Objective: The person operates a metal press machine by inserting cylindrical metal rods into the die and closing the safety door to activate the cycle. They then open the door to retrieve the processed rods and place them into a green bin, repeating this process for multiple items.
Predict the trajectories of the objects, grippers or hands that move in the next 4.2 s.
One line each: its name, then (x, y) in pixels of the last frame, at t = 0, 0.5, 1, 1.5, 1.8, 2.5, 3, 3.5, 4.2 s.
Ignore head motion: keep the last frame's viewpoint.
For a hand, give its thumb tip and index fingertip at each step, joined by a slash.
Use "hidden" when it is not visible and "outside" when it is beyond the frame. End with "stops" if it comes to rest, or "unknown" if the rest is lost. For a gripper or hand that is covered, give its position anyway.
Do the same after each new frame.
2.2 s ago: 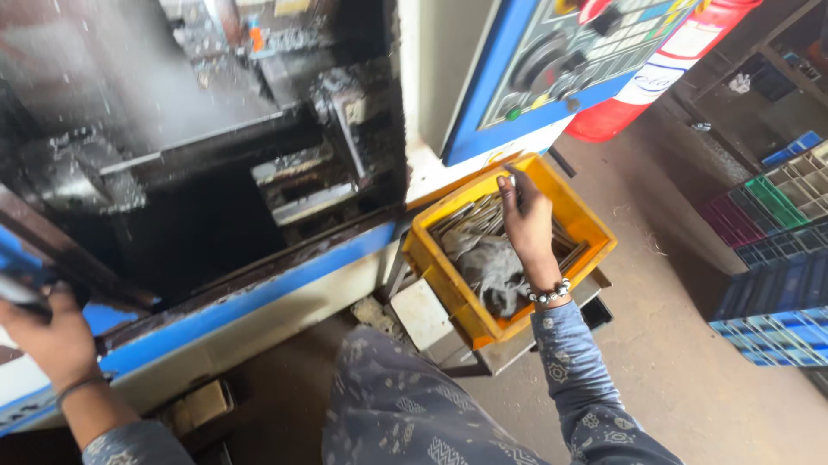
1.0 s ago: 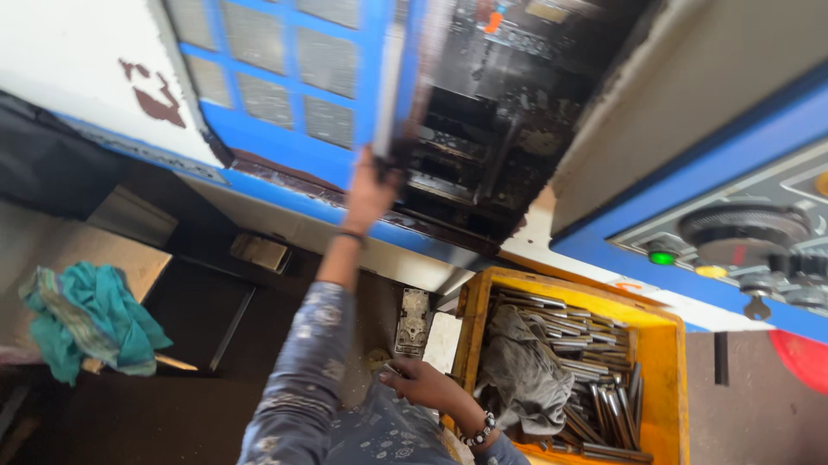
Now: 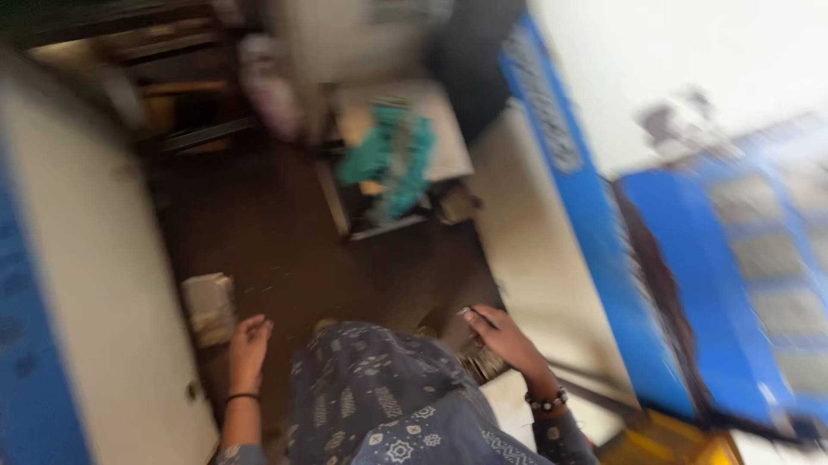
machined metal rod: (481, 316) (349, 226) (274, 67) (223, 1) outside outside outside outside outside
left hand: (269, 322)/(266, 315) (282, 282)/(281, 278) (196, 102)/(197, 105) (141, 29)/(151, 77) (147, 41)/(163, 61) outside outside outside outside
right hand: (465, 315)/(462, 320) (329, 225)/(337, 226) (251, 53)/(258, 55) outside outside outside outside outside outside

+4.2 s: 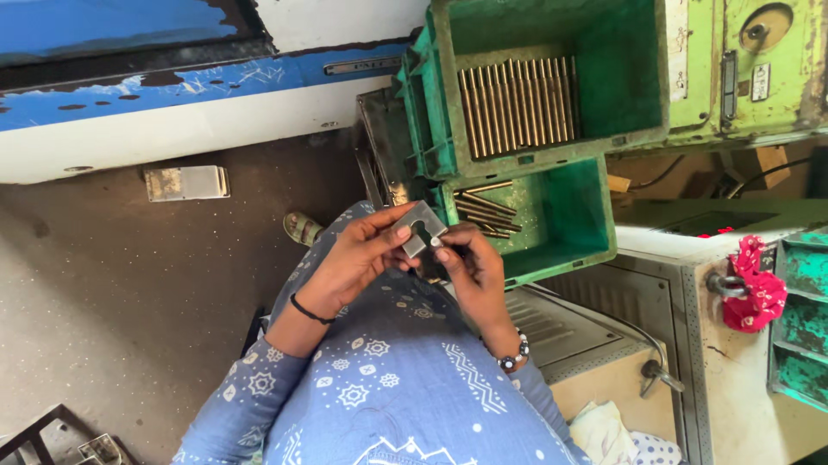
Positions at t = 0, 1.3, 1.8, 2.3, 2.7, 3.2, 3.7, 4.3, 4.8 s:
machined metal rod: (450, 249) (462, 104) (435, 116) (466, 111) stops
square metal gauge with keyhole slot: (419, 229) (398, 229) hidden hidden hidden hidden hidden hidden hidden
dark cylindrical metal rod: hidden hidden hidden hidden hidden (478, 213) (528, 223) (474, 241) (458, 251)
left hand: (405, 231)/(420, 209) (397, 238)/(391, 227) (401, 211)/(397, 206) (403, 208)/(407, 186) (374, 206)/(373, 191) (334, 223)/(335, 211) (334, 226)/(334, 217) (329, 232)/(326, 222) (179, 63)/(134, 30)
right hand: (440, 251)/(443, 243) (468, 98)/(473, 96) (450, 102)/(444, 60) (598, 138)/(612, 105) (480, 240)/(479, 235) (470, 235)/(470, 233) (540, 227)/(554, 208) (488, 238)/(479, 220) (471, 245)/(460, 238)

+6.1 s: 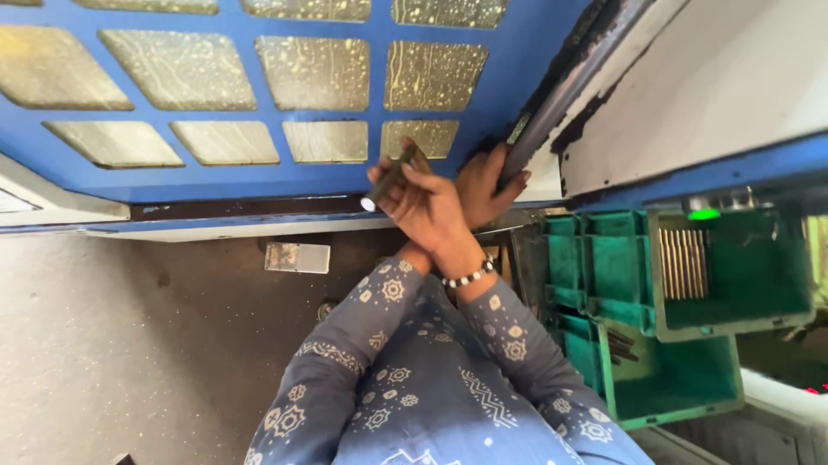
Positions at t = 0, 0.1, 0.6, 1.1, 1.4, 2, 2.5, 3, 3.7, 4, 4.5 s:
dark cylindrical metal rod: (389, 178) (415, 179) (421, 196) (414, 200) (412, 202) (390, 209) (395, 213) (406, 211) (397, 209) (395, 207) (400, 203)
left hand: (527, 174)/(510, 146) (523, 173)/(504, 146) (520, 175)/(511, 155) (513, 180)/(507, 152) (512, 180)/(504, 155) (511, 179)/(501, 158) (514, 181)/(505, 158) (509, 182)/(501, 161) (515, 177)/(505, 153) stops
right hand: (412, 165)/(404, 141) (429, 169)/(421, 144) (434, 180)/(414, 150) (427, 184)/(406, 151) (427, 186)/(408, 152) (408, 186)/(395, 160) (410, 188)/(398, 167) (419, 184)/(401, 169) (412, 184)/(400, 168) (414, 183)/(404, 169) (419, 185)/(419, 158)

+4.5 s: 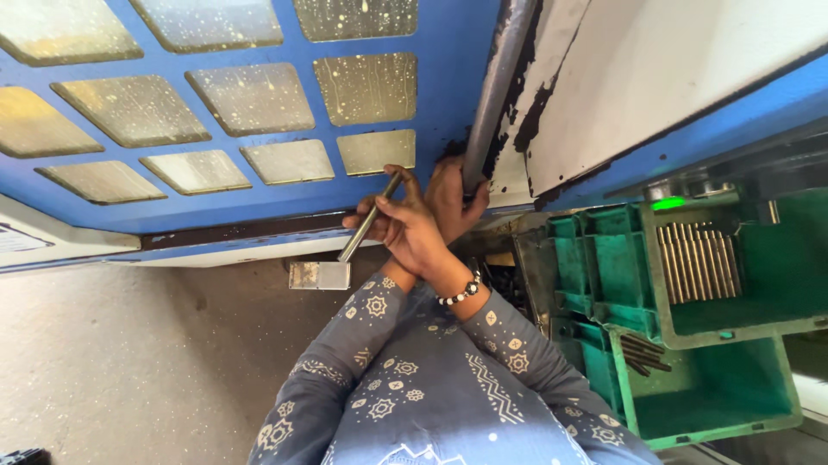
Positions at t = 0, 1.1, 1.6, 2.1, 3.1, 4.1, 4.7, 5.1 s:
dark cylindrical metal rod: (369, 217) (374, 220) (372, 225) (389, 224) (394, 202) stops
left hand: (486, 183)/(469, 158) (486, 185)/(469, 160) (486, 185)/(470, 160) (485, 183)/(467, 159) (461, 202)/(427, 160) (485, 184)/(466, 159) (484, 184)/(461, 159) (485, 188)/(468, 158)
right hand: (385, 198)/(386, 170) (391, 195)/(383, 175) (391, 196)/(383, 176) (395, 196)/(390, 177) (454, 181)/(438, 155) (399, 187)/(380, 192) (402, 187)/(381, 197) (419, 168)/(381, 199)

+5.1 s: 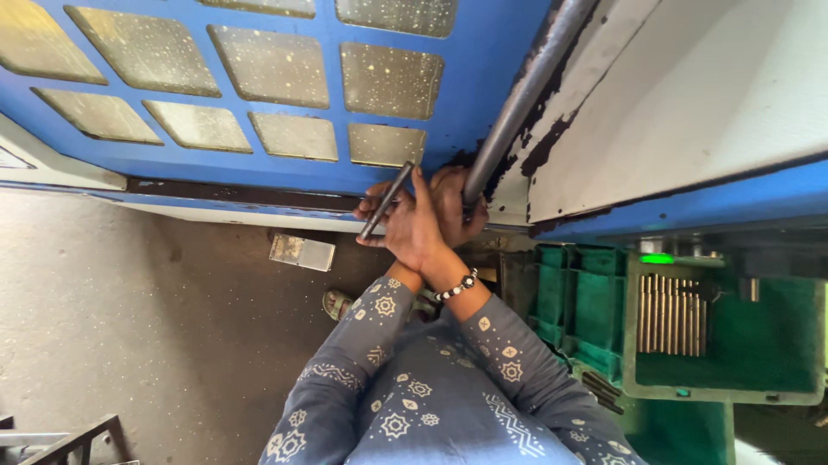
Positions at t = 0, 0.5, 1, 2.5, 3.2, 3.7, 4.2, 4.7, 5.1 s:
right hand: (420, 171)/(376, 193) (406, 176)/(372, 179) (401, 179)/(373, 183) (411, 167)/(378, 192) (405, 171)/(373, 191) (403, 175)/(374, 187) (390, 192)/(375, 191) (385, 196)/(373, 193) (384, 197)/(373, 193)

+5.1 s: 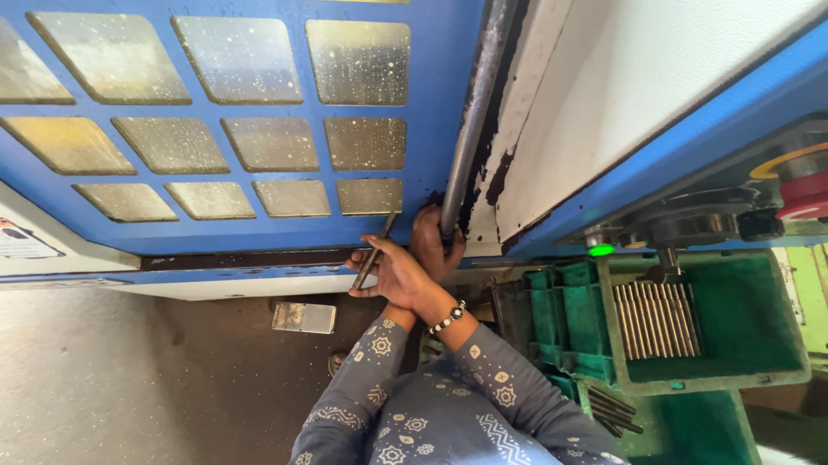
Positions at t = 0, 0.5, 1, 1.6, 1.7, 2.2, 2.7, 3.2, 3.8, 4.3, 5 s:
dark cylindrical metal rod: (374, 251) (372, 250) (372, 251) (375, 252) (377, 250) (380, 252) (382, 255) (371, 254) (358, 246) (352, 240) (354, 236)
right hand: (373, 240)/(364, 239) (371, 239)/(362, 239) (370, 240)/(361, 239) (371, 242)/(363, 241) (372, 243)/(364, 241) (375, 245)/(368, 245) (378, 251)/(371, 249) (367, 250)/(360, 247) (353, 241)/(348, 239) (350, 231)/(343, 229) (351, 228)/(344, 225)

